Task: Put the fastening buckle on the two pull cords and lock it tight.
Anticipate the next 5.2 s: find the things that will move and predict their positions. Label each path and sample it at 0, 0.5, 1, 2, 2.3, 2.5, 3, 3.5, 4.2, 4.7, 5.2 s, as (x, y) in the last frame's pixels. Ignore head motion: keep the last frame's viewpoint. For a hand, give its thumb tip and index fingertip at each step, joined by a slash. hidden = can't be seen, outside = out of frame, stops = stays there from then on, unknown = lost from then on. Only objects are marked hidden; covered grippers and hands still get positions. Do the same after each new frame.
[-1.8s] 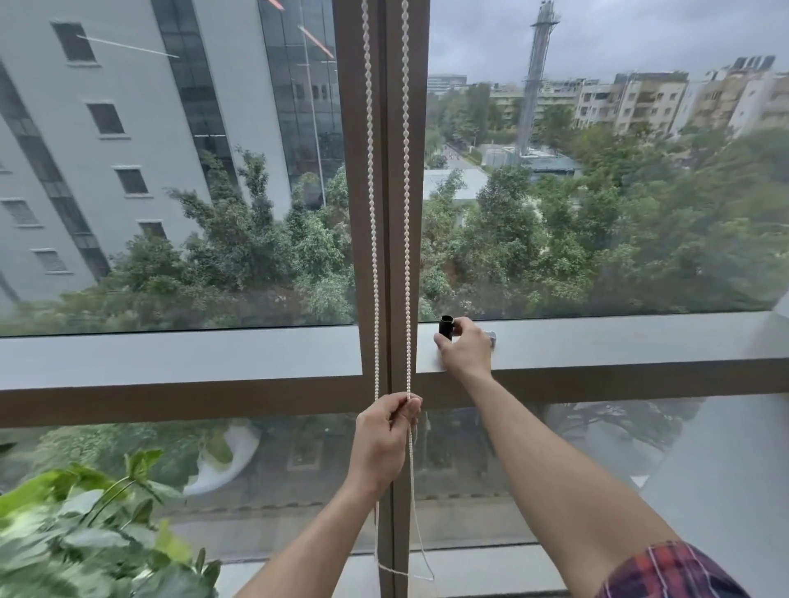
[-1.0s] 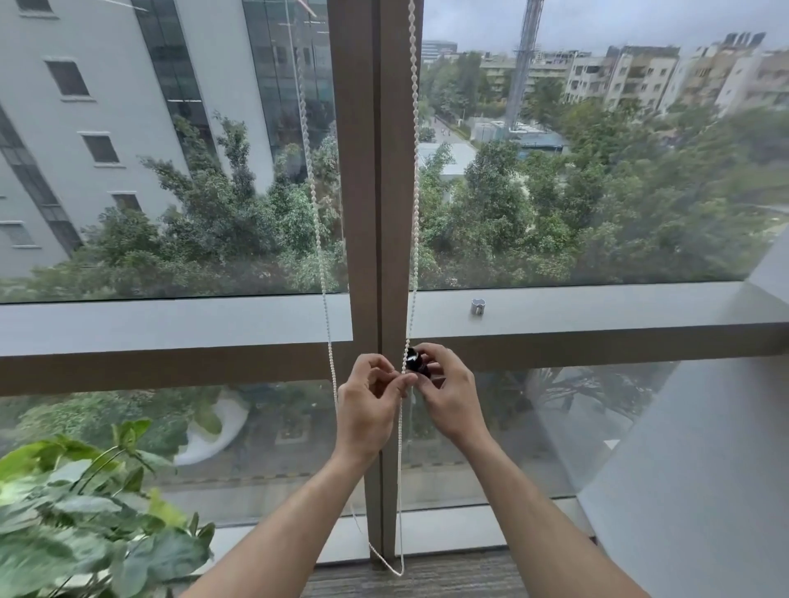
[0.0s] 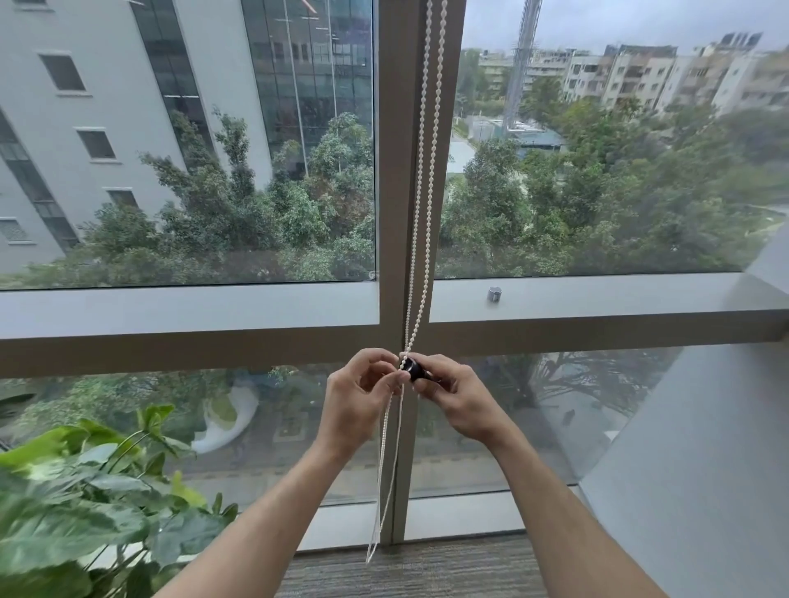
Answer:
white beaded pull cord loop: (423, 302) (427, 309) (409, 310) (402, 303) (400, 302) (390, 297) (387, 295) (391, 292) stops
black cylindrical buckle body: (414, 370) (407, 379) (404, 385) (397, 381) (393, 381) (388, 376) (389, 369) (389, 371) (392, 368) (397, 370) (397, 375)
small silver buckle cap: (493, 295) (493, 295) (493, 295) (493, 295) (493, 295) (493, 295) (493, 295) (481, 299) (462, 304) (399, 349) (398, 355)
left hand: (405, 374)/(398, 363) (408, 388)/(409, 363) (413, 397)/(415, 363) (405, 394)/(411, 353) (405, 396)/(408, 359) (401, 391)/(400, 353) (404, 383)/(402, 348) (402, 386)/(400, 348) (406, 383)/(404, 348) (415, 375)/(414, 342) (415, 371)/(418, 347)
right hand: (414, 382)/(403, 354) (412, 390)/(397, 367) (409, 384)/(394, 368) (399, 386)/(391, 378) (401, 391)/(393, 385) (410, 379)/(402, 380) (480, 307)/(483, 303) (488, 296)/(487, 284) (451, 304)/(459, 299) (395, 353)/(403, 334) (395, 362)/(397, 347)

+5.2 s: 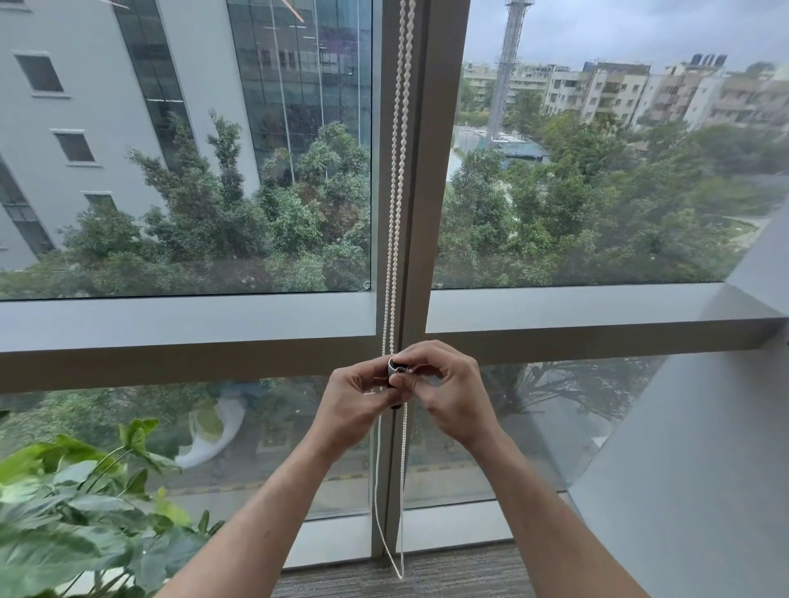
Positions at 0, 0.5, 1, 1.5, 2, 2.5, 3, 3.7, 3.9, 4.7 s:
white beaded pull cord loop: (392, 306) (399, 306) (399, 308) (391, 305) (396, 312) (400, 314) (395, 319) (396, 326) (391, 324) (376, 367)
black cylindrical buckle body: (396, 390) (396, 402) (398, 406) (389, 409) (393, 427) (392, 431) (389, 437) (391, 430) (391, 436) (366, 494)
small silver buckle cap: (397, 369) (396, 374) (398, 375) (389, 370) (392, 381) (393, 385) (390, 396) (391, 410) (385, 419) (351, 486)
left hand: (414, 385)/(417, 360) (414, 400)/(417, 371) (411, 399)/(414, 382) (407, 388)/(410, 363) (406, 389)/(409, 368) (405, 390)/(408, 371) (404, 404)/(407, 378) (394, 425)/(406, 381) (394, 406)/(399, 391) (376, 441)/(377, 430)
right hand: (393, 376)/(395, 361) (399, 378)/(396, 369) (410, 371)/(400, 361) (400, 389)/(390, 350) (383, 426)/(387, 354) (378, 426)/(388, 358) (402, 429)/(388, 370) (395, 412)/(392, 392) (387, 418)/(391, 406) (374, 492)/(377, 470)

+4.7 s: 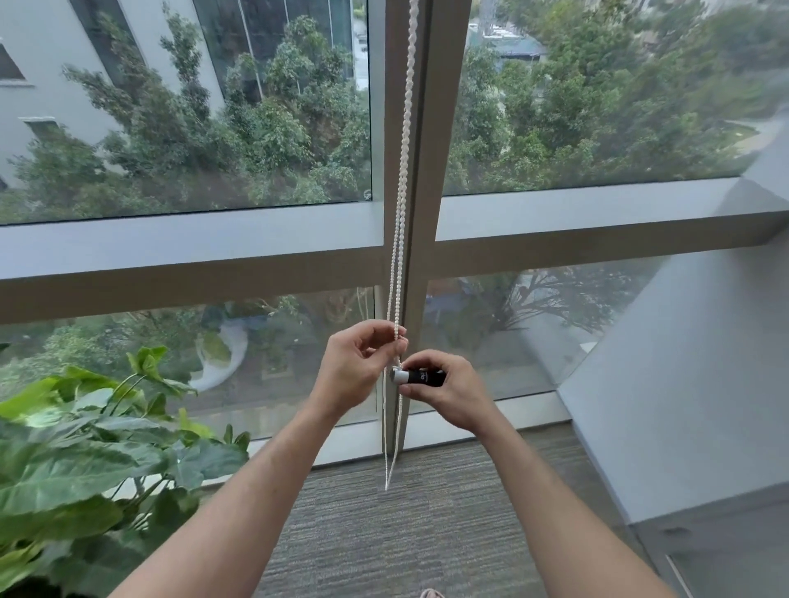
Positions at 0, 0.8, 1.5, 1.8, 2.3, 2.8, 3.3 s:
white beaded pull cord loop: (398, 271) (408, 349) (388, 406) (386, 412) (409, 408) (405, 368) (413, 290)
black cylindrical buckle body: (427, 377) (436, 452) (418, 485) (410, 490) (406, 481) (413, 458) (413, 458)
small silver buckle cap: (401, 376) (422, 450) (411, 484) (407, 488) (405, 478) (413, 453) (413, 453)
left hand: (402, 345)/(404, 333) (409, 419)/(410, 415) (396, 445)/(398, 442) (395, 444)/(397, 442) (408, 449)/(409, 444) (409, 420)/(408, 415) (409, 354)/(413, 350)
right hand: (401, 392)/(403, 373) (413, 470)/(413, 450) (403, 497)/(407, 486) (398, 502)/(404, 492) (397, 487)/(399, 475) (402, 434)/(401, 424) (407, 358)/(405, 355)

